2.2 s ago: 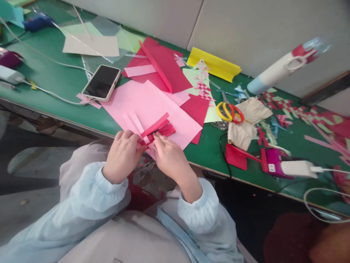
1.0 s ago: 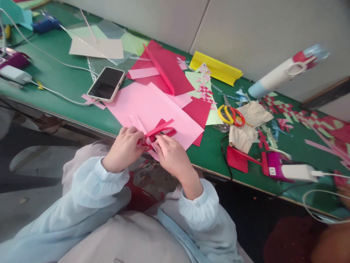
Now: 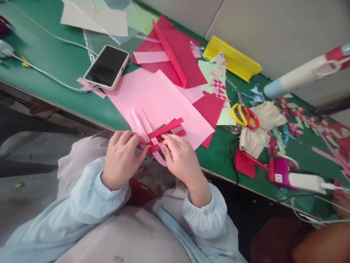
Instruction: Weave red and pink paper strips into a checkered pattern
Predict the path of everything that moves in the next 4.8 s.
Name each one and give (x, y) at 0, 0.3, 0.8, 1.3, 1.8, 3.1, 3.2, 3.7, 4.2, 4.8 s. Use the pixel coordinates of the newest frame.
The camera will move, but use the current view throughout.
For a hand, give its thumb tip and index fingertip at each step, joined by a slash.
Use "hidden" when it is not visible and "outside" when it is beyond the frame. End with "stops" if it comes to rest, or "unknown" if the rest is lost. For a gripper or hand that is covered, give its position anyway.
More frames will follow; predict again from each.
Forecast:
red and pink woven paper strips: (156, 138) (154, 139) (151, 139) (149, 138) (152, 129) (154, 138) (155, 139) (154, 140) stops
left hand: (146, 144)/(143, 146) (152, 154)/(148, 159) (148, 150)/(148, 152) (142, 150)/(141, 160) (146, 136)/(146, 139) (156, 141)/(151, 141) (156, 143)/(154, 140) (157, 144)/(154, 142) (154, 147)/(153, 144) (154, 148)/(153, 148)
right hand: (164, 146)/(160, 140) (165, 147)/(160, 141) (164, 145)/(157, 145) (163, 141)/(156, 141) (163, 147)/(167, 148) (157, 145)/(157, 143) (158, 146)/(155, 144) (159, 148)/(156, 144) (158, 149)/(154, 142) (156, 151)/(153, 142)

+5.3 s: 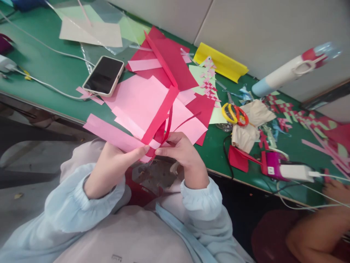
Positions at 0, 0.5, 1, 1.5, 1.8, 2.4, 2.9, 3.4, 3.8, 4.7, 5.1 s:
red and pink woven paper strips: (150, 144) (149, 145) (148, 145) (149, 146) (149, 146) (148, 147) (145, 145) (143, 141) (143, 141) (140, 137) (141, 138)
left hand: (151, 144)/(148, 144) (151, 149)/(149, 147) (150, 147)/(150, 142) (151, 148)/(153, 142) (151, 148)/(155, 142) (153, 149)/(152, 151) (143, 152)/(138, 160) (148, 147)/(147, 147) (150, 147)/(150, 145) (142, 141)/(141, 145) (145, 144)/(143, 146)
right hand: (153, 154)/(152, 146) (152, 155)/(149, 147) (151, 156)/(149, 147) (152, 157)/(150, 149) (151, 157)/(150, 149) (150, 158)/(148, 150) (150, 155)/(146, 146) (149, 149)/(148, 145) (150, 146)/(154, 147) (157, 135)/(156, 133) (157, 124)/(160, 126)

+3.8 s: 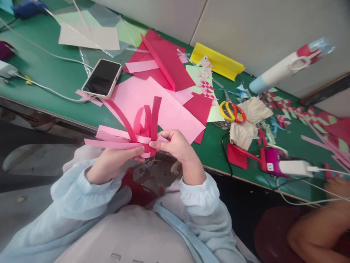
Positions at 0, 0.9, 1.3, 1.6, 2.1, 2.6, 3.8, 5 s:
left hand: (148, 146)/(148, 144) (141, 141)/(140, 144) (143, 143)/(142, 145) (147, 144)/(141, 149) (149, 145)/(144, 153) (145, 144)/(141, 148) (143, 141)/(143, 140) (146, 142)/(144, 141)
right hand: (147, 145)/(152, 146) (155, 134)/(154, 132) (155, 123)/(158, 126) (155, 127)/(156, 127) (157, 128)/(156, 127) (149, 128)/(155, 133) (152, 139)/(156, 142) (154, 138)/(156, 128)

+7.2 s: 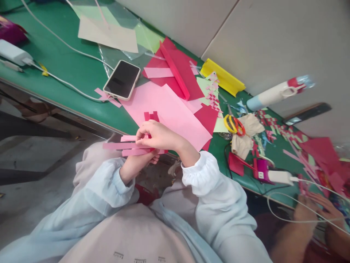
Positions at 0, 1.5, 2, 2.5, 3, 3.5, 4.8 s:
red and pink woven paper strips: (145, 147) (141, 148) (141, 148) (140, 147) (158, 145) (158, 146) (161, 142)
right hand: (140, 142)/(139, 145) (140, 144)/(135, 146) (137, 142)/(136, 144) (139, 140)/(138, 142) (159, 138)/(159, 139) (153, 141)/(152, 140) (163, 164)/(161, 158)

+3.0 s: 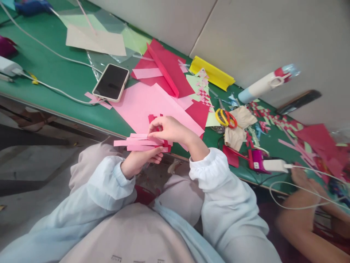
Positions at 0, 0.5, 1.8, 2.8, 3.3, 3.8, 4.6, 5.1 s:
red and pink woven paper strips: (150, 143) (150, 144) (153, 140) (162, 137) (173, 133) (172, 134) (179, 134) (179, 134)
left hand: (164, 147)/(163, 151) (152, 169)/(148, 173) (145, 141)/(139, 145) unknown
right hand: (150, 136)/(150, 137) (144, 139)/(144, 138) (156, 161)/(155, 156) (166, 143)/(165, 144) (179, 139)/(178, 139) (180, 142)/(177, 140) (182, 140)/(179, 141) (182, 140)/(179, 139)

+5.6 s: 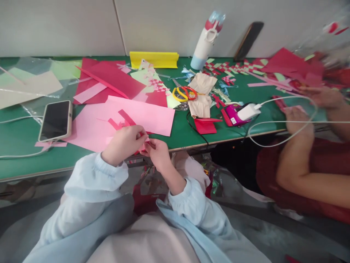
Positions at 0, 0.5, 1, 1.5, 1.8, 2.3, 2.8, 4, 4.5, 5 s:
red and pink woven paper strips: (142, 142) (137, 140) (135, 136) (136, 135) (135, 137) (136, 136) (137, 137) (139, 132) stops
left hand: (146, 136)/(143, 140) (135, 128)/(135, 130) (122, 140)/(118, 148) (120, 146)/(114, 154) (118, 148)/(112, 155) (137, 138)/(137, 136) unknown
right hand: (140, 140)/(141, 144) (142, 139)/(143, 141) (144, 139)/(146, 143) (147, 138)/(148, 139) (146, 139)/(146, 141) (142, 139)/(141, 142) (141, 139)/(142, 141) (148, 136)/(148, 138) stops

